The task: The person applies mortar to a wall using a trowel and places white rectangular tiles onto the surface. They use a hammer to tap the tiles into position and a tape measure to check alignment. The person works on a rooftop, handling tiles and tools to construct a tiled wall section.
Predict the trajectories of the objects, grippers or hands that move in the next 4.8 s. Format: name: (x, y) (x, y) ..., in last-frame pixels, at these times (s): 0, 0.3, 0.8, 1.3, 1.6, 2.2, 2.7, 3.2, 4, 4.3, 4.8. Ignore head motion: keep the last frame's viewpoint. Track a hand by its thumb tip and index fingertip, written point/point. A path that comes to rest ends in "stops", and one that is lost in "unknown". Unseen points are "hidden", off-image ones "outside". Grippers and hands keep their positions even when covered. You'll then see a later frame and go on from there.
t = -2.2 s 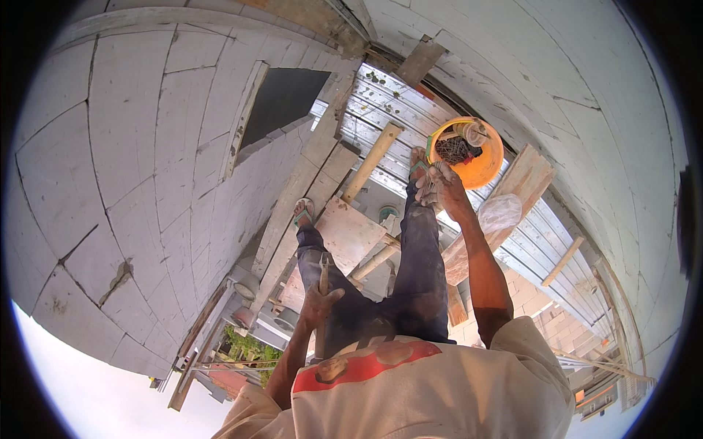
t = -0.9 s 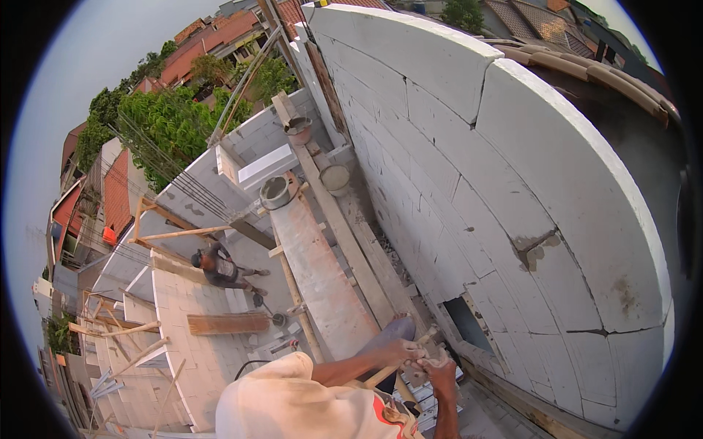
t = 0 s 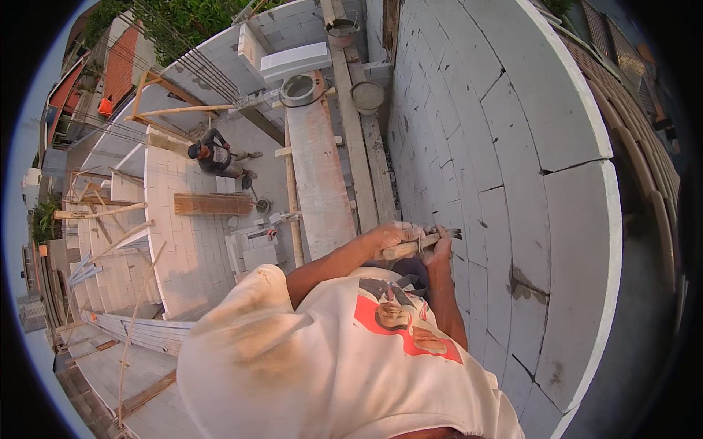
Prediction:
claw hammer with wooden handle: (423, 243) (460, 266) (449, 206) (435, 151) (427, 129) (408, 95) (397, 67) (387, 44) outside outside outside
small bunch of nails: hidden (354, 201) hidden hidden hidden (299, 61) hidden hidden hidden hidden outside
left hand: (416, 228)/(419, 235) (353, 184)/(357, 187) (324, 177)/(327, 176) (299, 172)/(301, 178) (304, 137)/(302, 140) (296, 55)/(300, 55) (306, 39)/(309, 43) (310, 13)/(313, 17) outside outside outside
right hand: (437, 224)/(434, 230) (455, 249)/(456, 251) (427, 237)/(430, 238) (422, 151)/(427, 150) (418, 131)/(423, 130) (400, 94)/(402, 98) (390, 77)/(394, 81) (379, 44)/(385, 48) outside outside outside

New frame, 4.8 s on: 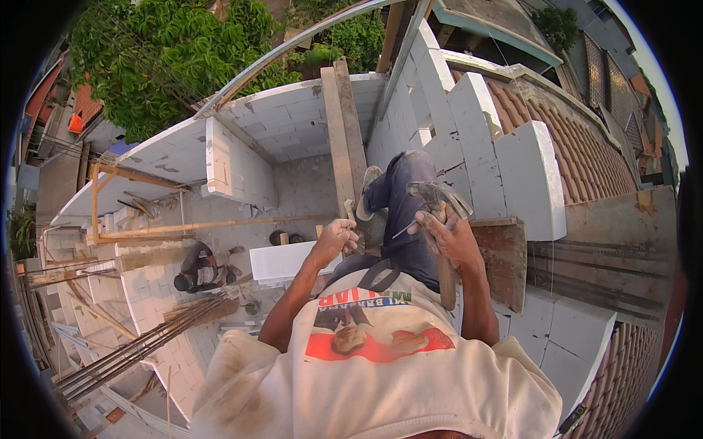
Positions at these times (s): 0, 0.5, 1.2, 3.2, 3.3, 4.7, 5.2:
claw hammer with wooden handle: (443, 228) (399, 151) (396, 91) (458, 54) (457, 53) (433, 47) (457, 39)
single steel nail: (404, 229) hidden hidden (447, 50) (447, 51) (426, 50) (446, 36)
left hand: (351, 232)/(354, 225) (371, 172)/(372, 176) (373, 104)/(372, 111) outside outside outside outside
right hand: (420, 212)/(421, 201) (383, 150)/(385, 147) (386, 90)/(389, 93) (454, 51)/(457, 56) (453, 51)/(456, 56) (430, 48)/(432, 52) (452, 35)/(455, 42)

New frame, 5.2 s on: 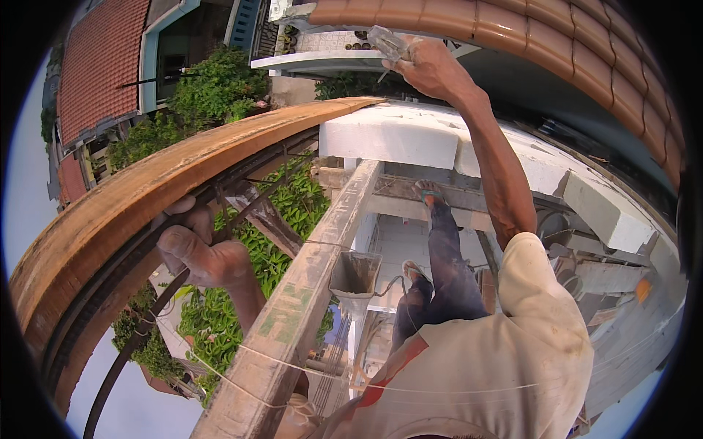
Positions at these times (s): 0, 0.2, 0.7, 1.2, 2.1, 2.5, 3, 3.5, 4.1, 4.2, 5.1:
claw hammer with wooden handle: (395, 48) (462, 88) (474, 227) (502, 276) (470, 205) (466, 195) (448, 203) (406, 171) (388, 164) (384, 160) (370, 148)
small bunch of nails: hidden hidden hidden hidden hidden hidden (346, 138) (341, 140) (334, 144) (332, 148) (344, 153)
single steel nail: (383, 76) (422, 113) hidden hidden hidden hidden hidden hidden (370, 168) hidden hidden
left hand: (164, 238)/(185, 196) (163, 216)/(186, 185) (200, 175)/(195, 160) (361, 384)/(346, 360) (349, 129)/(339, 127) (348, 133)/(345, 129) (353, 133)/(352, 130) (350, 138)/(350, 132) (347, 142)/(345, 134) (345, 145)/(342, 137) (341, 144)/(346, 145)
right hand: (388, 64)/(397, 53) (434, 105)/(440, 89) (465, 243)/(470, 230) (483, 268)/(487, 270) (454, 199)/(460, 198) (454, 195)/(458, 191) (439, 207)/(437, 192) (388, 179)/(386, 163) (370, 165)/(366, 158) (366, 159)/(363, 154) (355, 146)/(352, 140)

